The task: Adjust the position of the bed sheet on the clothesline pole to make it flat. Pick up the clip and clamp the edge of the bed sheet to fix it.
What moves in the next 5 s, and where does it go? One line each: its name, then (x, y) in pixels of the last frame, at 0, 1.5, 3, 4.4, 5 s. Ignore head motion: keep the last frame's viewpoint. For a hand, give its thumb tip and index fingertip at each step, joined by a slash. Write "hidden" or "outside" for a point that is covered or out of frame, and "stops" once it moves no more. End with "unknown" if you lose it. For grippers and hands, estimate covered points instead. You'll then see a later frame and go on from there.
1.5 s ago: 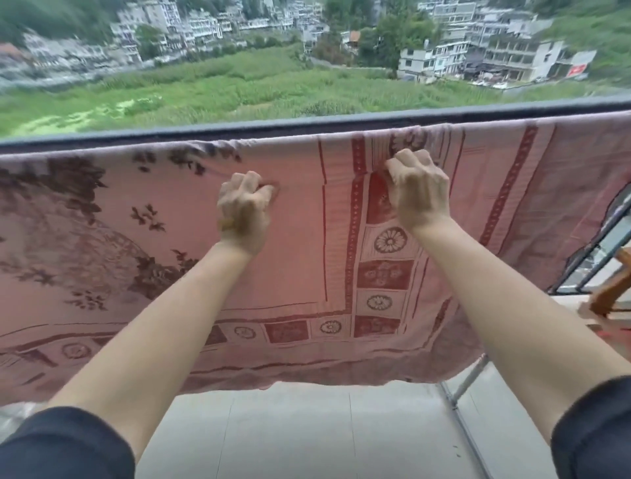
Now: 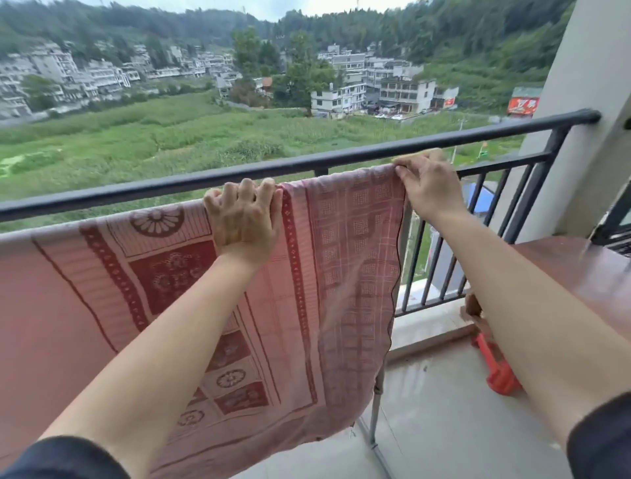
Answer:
pink patterned bed sheet: (197, 326) (270, 271) hidden (477, 290) (477, 290)
white plastic clip: hidden hidden outside (581, 244) (426, 247)
left hand: (274, 191)/(265, 191) (419, 194)/(415, 173) outside (531, 264)/(509, 254) (416, 275)/(428, 282)
right hand: (400, 167)/(397, 162) (458, 195)/(457, 227) outside (576, 254)/(580, 251) (430, 251)/(448, 243)

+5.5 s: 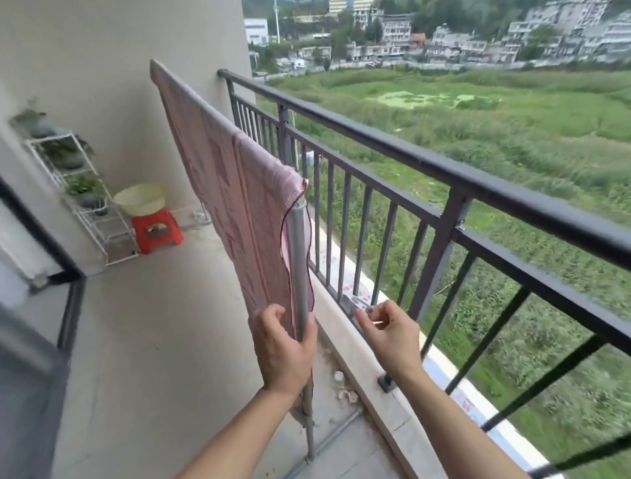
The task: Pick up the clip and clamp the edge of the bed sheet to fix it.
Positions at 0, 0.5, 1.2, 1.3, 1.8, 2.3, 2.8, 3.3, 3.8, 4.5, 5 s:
pink patterned bed sheet: (242, 207) (255, 199) (250, 197) (249, 200) (255, 213) (252, 215) (247, 216) (239, 207) (244, 203) (245, 210) (278, 271)
white plastic clip: (361, 304) (364, 319) (359, 233) (343, 208) (333, 247) (335, 276) (339, 286) (333, 295) (325, 298) (318, 298) (318, 298)
left hand: (309, 315)/(285, 312) (322, 282)/(266, 283) (308, 302)/(295, 310) (308, 303)/(298, 309) (302, 323)/(300, 325) (296, 329)/(293, 331) (333, 323)/(319, 323) (309, 321)/(293, 309) (316, 321)/(315, 323) (323, 334)/(319, 342) (428, 415)/(429, 379)
right hand: (358, 312)/(376, 324) (369, 323)/(384, 335) (358, 253)/(359, 248) (329, 224)/(328, 224) (328, 244)/(327, 235) (324, 283)/(343, 295) (325, 300)/(340, 309) (334, 307)/(332, 294) (328, 312)/(349, 313) (326, 304)/(344, 280) (479, 461)/(518, 447)

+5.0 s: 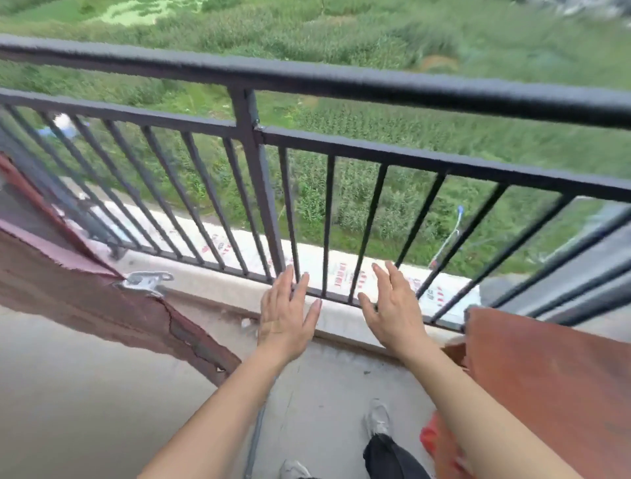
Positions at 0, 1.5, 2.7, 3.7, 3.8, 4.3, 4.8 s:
pink patterned bed sheet: (74, 286) hidden outside (121, 313) (117, 313) (111, 311) (116, 313)
white plastic clip: hidden outside (293, 358) (267, 384) (258, 381) (246, 378) (252, 378)
left hand: (317, 298)/(304, 272) outside (214, 367)/(193, 382) (210, 378)/(210, 386) (209, 381)/(209, 389) (221, 379)/(222, 381) (232, 355)/(221, 364)
right hand: (362, 298)/(377, 270) outside (293, 365)/(300, 340) (265, 391)/(262, 379) (258, 389)/(253, 377) (249, 377)/(233, 358) (262, 388)/(236, 375)

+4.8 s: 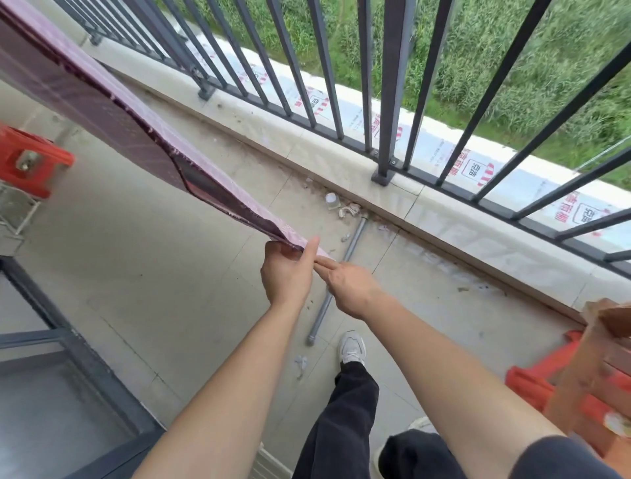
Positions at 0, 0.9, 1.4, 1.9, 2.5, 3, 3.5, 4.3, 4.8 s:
pink patterned bed sheet: (128, 133) (184, 173) (189, 172) (180, 169) (181, 168) (177, 163) outside stops
white plastic clip: (329, 271) (342, 276) (323, 270) (313, 268) (316, 261) stops
left hand: (308, 238)/(292, 245) (303, 249)/(299, 245) (304, 248)/(295, 245) (303, 251)/(299, 248) (300, 247)/(300, 245) (312, 255)/(314, 263) outside/(602, 293) outside outside
right hand: (340, 285)/(310, 261) (349, 276)/(345, 282) (331, 273)/(335, 274) (314, 277)/(321, 255) (332, 283)/(324, 281) (356, 279)/(364, 258) outside outside outside

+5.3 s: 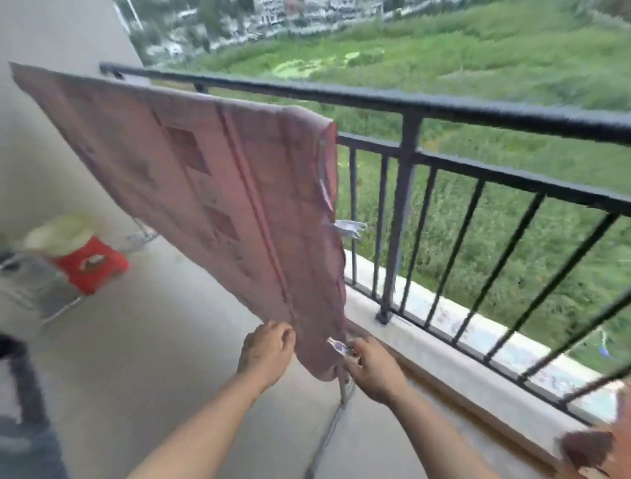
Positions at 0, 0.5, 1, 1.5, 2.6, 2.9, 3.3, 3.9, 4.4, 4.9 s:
pink patterned bed sheet: (212, 193) (212, 193) (212, 193) (212, 193) (212, 193) (212, 193) (212, 193) (65, 102) (58, 98) (45, 102)
white plastic clip: (340, 347) (128, 273) (84, 216) (29, 188) (48, 137) (65, 141) (75, 148) (69, 141) (22, 96) (23, 90)
left hand: (291, 333)/(292, 335) (89, 298)/(77, 284) (45, 230)/(34, 223) outside (24, 151)/(14, 149) (50, 152)/(42, 149) (69, 138)/(70, 138) (66, 124)/(72, 126) (64, 123)/(66, 122) (53, 108)/(58, 111)
right hand: (342, 357)/(346, 352) (128, 274)/(144, 284) (82, 217)/(96, 218) (27, 188)/(41, 187) (50, 140)/(58, 140) (69, 143)/(76, 141) (79, 151)/(87, 150) (72, 144)/(79, 141) (25, 98)/(27, 90) (18, 89)/(22, 85)

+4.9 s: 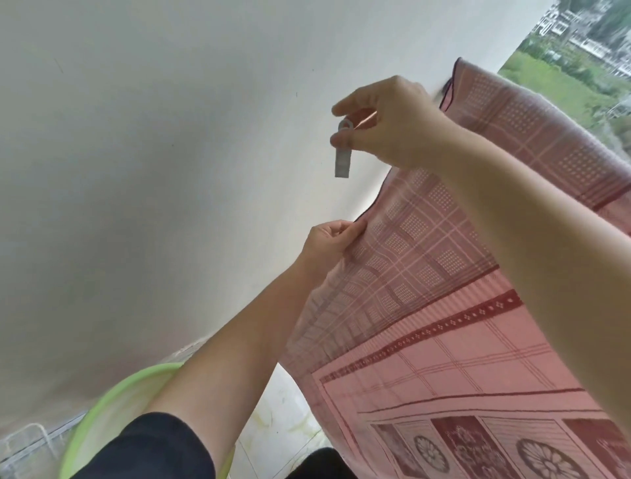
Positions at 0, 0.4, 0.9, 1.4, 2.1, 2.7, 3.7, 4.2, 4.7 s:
pink patterned bed sheet: (463, 306) (449, 306) (451, 307) outside outside outside outside outside hidden
white plastic clip: (343, 150) (355, 191) (371, 201) (364, 197) (364, 197) hidden hidden hidden hidden
left hand: (363, 224)/(367, 235) (353, 229)/(354, 229) (353, 230)/(353, 227) (310, 217)/(314, 219) (367, 345)/(350, 329) outside unknown
right hand: (331, 137)/(335, 110) (336, 179)/(331, 160) (347, 192)/(340, 182) (333, 136)/(331, 113) (432, 405)/(438, 378) outside unknown

